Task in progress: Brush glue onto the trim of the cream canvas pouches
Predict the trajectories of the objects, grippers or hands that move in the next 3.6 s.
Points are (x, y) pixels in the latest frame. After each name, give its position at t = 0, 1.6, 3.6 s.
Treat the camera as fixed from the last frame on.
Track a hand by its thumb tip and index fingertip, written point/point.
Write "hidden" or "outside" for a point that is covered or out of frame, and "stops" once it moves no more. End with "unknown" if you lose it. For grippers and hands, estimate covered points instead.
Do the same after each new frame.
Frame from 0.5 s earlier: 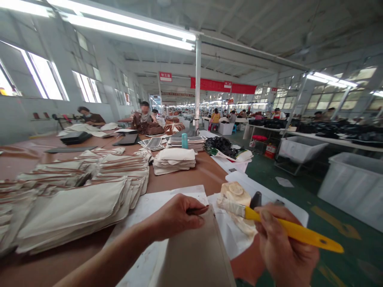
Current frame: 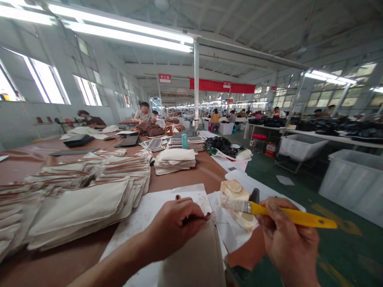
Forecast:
yellow-handled glue brush: (275, 213) (284, 221) (264, 213)
cream canvas pouch with brown trim: (191, 259) (99, 203) (99, 203)
cream canvas pouch with brown trim: hidden (168, 258) (181, 264)
left hand: (205, 222)/(201, 224) (164, 199)/(157, 206) (204, 229)/(204, 233)
right hand: (271, 204)/(268, 208) (288, 215)/(288, 218) (257, 205)/(259, 209)

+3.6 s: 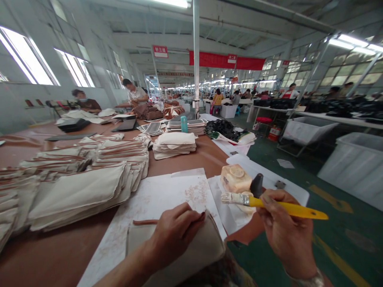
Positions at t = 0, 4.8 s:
yellow-handled glue brush: (272, 206) (266, 200)
cream canvas pouch with brown trim: (177, 251) (92, 202)
thick stack of cream pouches: (174, 144) (180, 197)
left hand: (201, 220)/(201, 223) (150, 188)/(146, 185)
right hand: (264, 197)/(266, 201) (263, 190)/(260, 193)

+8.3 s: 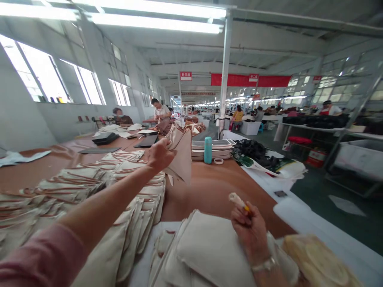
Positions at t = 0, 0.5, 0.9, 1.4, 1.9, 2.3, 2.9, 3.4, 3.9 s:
yellow-handled glue brush: (243, 206) hidden hidden outside outside hidden hidden hidden hidden
thin bunch of cream pouches: (180, 155) (234, 213) outside outside stops
left hand: (175, 151)/(170, 146) (165, 197)/(164, 185) unknown

